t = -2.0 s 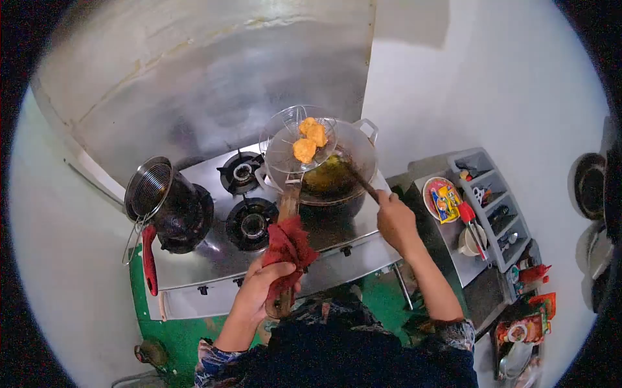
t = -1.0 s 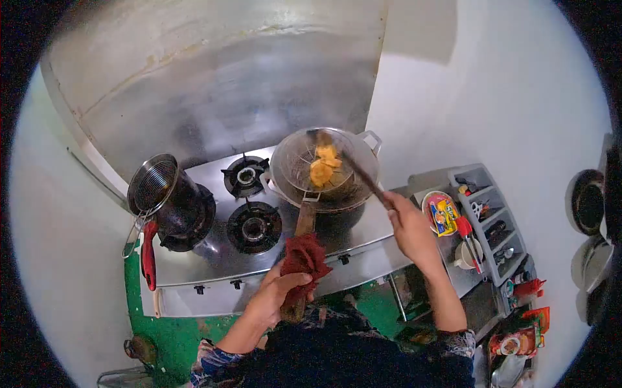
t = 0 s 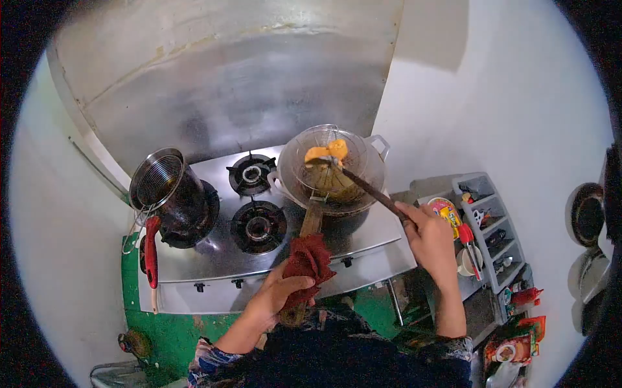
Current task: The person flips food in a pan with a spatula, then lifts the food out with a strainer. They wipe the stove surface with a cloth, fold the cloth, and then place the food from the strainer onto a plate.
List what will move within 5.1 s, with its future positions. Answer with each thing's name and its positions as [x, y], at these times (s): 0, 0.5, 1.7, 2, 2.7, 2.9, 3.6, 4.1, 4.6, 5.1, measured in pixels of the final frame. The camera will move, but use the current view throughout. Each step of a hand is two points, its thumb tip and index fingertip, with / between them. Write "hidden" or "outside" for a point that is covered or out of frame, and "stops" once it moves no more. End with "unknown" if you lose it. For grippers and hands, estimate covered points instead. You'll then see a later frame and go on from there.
wire strainer with wooden handle: [319, 192] [316, 192] [318, 191] [316, 191] [316, 190] [317, 188] [316, 185] [325, 182] [330, 180] [281, 168]
metal spatula with wooden handle: [363, 185] [368, 178] [375, 166] [372, 168] [375, 166] [375, 165] [375, 158] [387, 163] [391, 154] [388, 122]
red cloth: [308, 264] [305, 265] [304, 268] [304, 268] [304, 266] [303, 264] [308, 265] [337, 261] [355, 259] [287, 270]
golden fried nuggets: [328, 152] [323, 163] [328, 162] [326, 163] [328, 162] [328, 160] [327, 153] [332, 151] [332, 151] [290, 131]
left hand: [312, 278]/[313, 262] [310, 278]/[311, 261] [308, 286]/[310, 264] [309, 287]/[309, 264] [308, 279]/[307, 257] [308, 280]/[308, 257] [314, 280]/[309, 254] [346, 278]/[337, 258] [368, 271]/[356, 255] [294, 289]/[290, 275]
right hand: [409, 221]/[401, 202] [403, 220]/[398, 198] [401, 209]/[399, 188] [401, 210]/[398, 189] [398, 211]/[397, 191] [398, 210]/[397, 189] [400, 203]/[397, 183] [411, 198]/[409, 179] [419, 191]/[413, 173] [417, 180]/[412, 162]

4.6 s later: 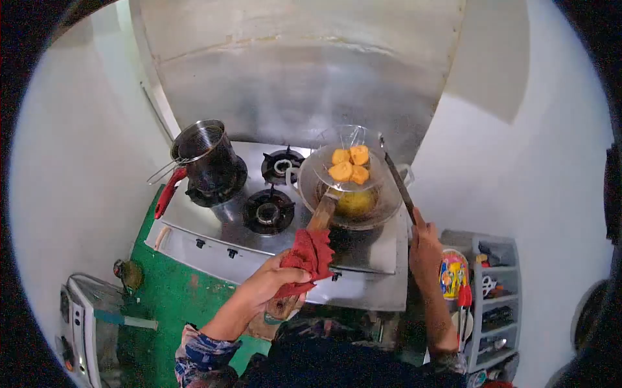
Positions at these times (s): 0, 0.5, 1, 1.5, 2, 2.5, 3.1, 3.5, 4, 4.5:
wire strainer with wooden handle: [335, 189] [288, 162] [163, 145] [167, 159] [172, 158] [178, 165] stops
metal spatula with wooden handle: [398, 181] [399, 146] [282, 154] [267, 163] [263, 161] [303, 163] [406, 283] [391, 259] stops
red cloth: [306, 258] [234, 232] [114, 188] [116, 189] [120, 197] [119, 215] [209, 291] [270, 300] [331, 297] [278, 265]
dark grey cloth: [439, 384] [439, 384] [439, 384] [439, 384] [439, 384] [439, 384] [439, 384] [439, 384] [439, 384] outside
golden fried nuggets: [350, 165] [312, 135] [189, 124] [191, 142] [196, 140] [197, 146] stops
left hand: [310, 273]/[313, 257] [227, 245]/[240, 240] [109, 189]/[117, 191] [111, 179]/[121, 186] [110, 182]/[125, 191] [109, 204]/[120, 195] [211, 286]/[217, 276] [270, 295]/[270, 292] [326, 302]/[330, 293] [270, 269]/[273, 260]
right hand: [417, 228]/[417, 208] [407, 212]/[411, 193] [271, 223]/[290, 206] [251, 229]/[270, 214] [248, 221]/[264, 205] [272, 231]/[296, 216] [390, 308]/[398, 306] [393, 288]/[398, 286] [423, 382]/[446, 380] outside

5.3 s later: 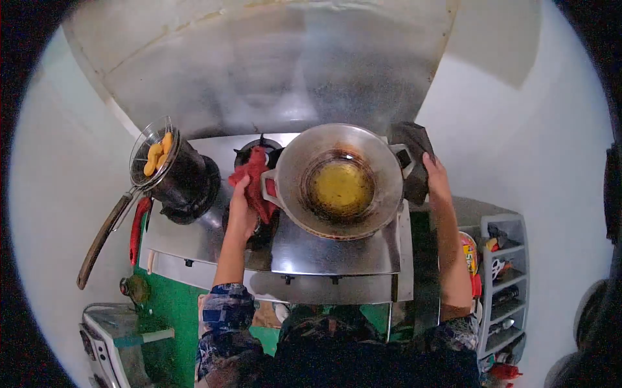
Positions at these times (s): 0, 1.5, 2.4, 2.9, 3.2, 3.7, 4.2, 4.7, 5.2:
red cloth: [256, 182] [209, 294] [146, 368] [107, 360] [89, 350] [76, 335] [74, 328] stops
dark grey cloth: [412, 155] [383, 218] [165, 292] [102, 296] [83, 292] [69, 287] stops
large metal wok: [338, 181] [289, 277] [156, 340] [106, 333] [88, 326] [74, 314] [73, 306] stops
left hand: [247, 174]/[259, 168] [199, 286]/[207, 286] [141, 366]/[144, 366] [104, 360]/[106, 360] [86, 350]/[88, 349] [74, 335]/[75, 335] [72, 329]/[73, 328] stops
right hand: [428, 149]/[421, 149] [393, 216]/[393, 215] [158, 292]/[159, 285] [96, 291]/[97, 291] [79, 286]/[80, 286] [66, 282]/[67, 282] stops

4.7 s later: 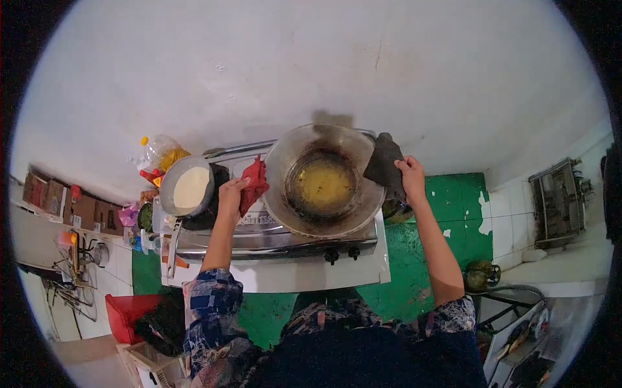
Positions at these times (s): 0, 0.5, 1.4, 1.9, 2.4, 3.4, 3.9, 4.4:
red cloth: [254, 183] [256, 180] [221, 182] [257, 282] [326, 379] outside hidden hidden
dark grey cloth: [385, 165] [384, 160] [403, 161] [454, 240] [372, 383] outside hidden hidden
left hand: [248, 176]/[251, 176] [249, 173]/[252, 174] [210, 176]/[209, 176] [236, 274]/[256, 262] [333, 382]/[339, 377] outside unknown
right hand: [397, 160]/[399, 164] [396, 154]/[397, 156] [419, 156]/[417, 156] [478, 242]/[470, 232] outside/[401, 383] unknown

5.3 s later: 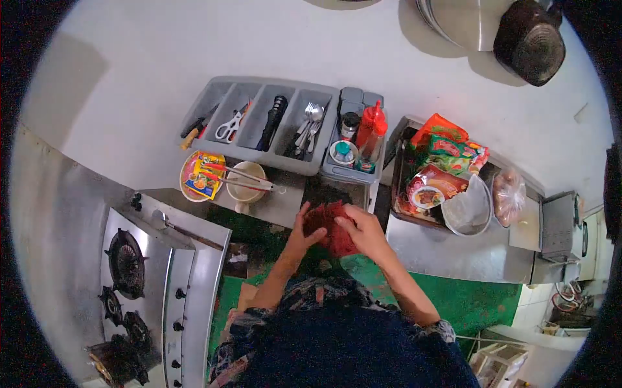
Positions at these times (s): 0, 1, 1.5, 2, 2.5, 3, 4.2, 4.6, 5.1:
metal spatula with wooden handle: [188, 234] [188, 234] [188, 234] [188, 234] [188, 234] [188, 234] [196, 238] [198, 242] [182, 232]
red cloth: [330, 228] [339, 222] [336, 206] [337, 208] [331, 209] stops
left hand: [322, 223]/[312, 205] [320, 193]/[325, 176] [328, 215]/[327, 194] [332, 202]/[327, 180] [330, 200]/[325, 179] [286, 267]/[277, 253] [232, 369]/[231, 366] [244, 360]/[245, 356] [243, 346]/[244, 344]
right hand: [339, 218]/[338, 205] [363, 201]/[367, 188] [335, 216]/[340, 197] [341, 205]/[349, 185] [337, 208]/[347, 188] [325, 217]/[331, 194] [211, 245]/[209, 233] [200, 250]/[198, 237] [240, 280]/[238, 276]

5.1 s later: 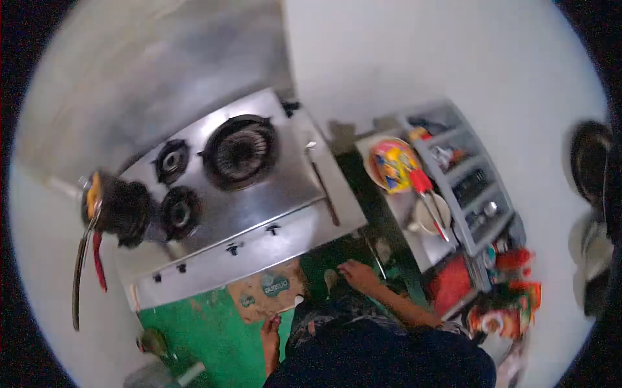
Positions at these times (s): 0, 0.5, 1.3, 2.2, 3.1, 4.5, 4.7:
red cloth: [451, 284] [451, 284] [422, 279] [282, 121] [185, 134] [259, 102] [284, 106]
left hand: [277, 317]/[277, 313] [279, 298]/[278, 294] [305, 313]/[305, 308] [263, 288]/[263, 284] [273, 291]/[271, 288] [255, 272]/[264, 274] [275, 290]/[277, 290]
right hand: [342, 270]/[341, 264] [423, 307]/[427, 303] [438, 274]/[432, 270] [292, 124]/[280, 117] [184, 131]/[183, 130] [262, 101]/[257, 99] [286, 109]/[284, 108]

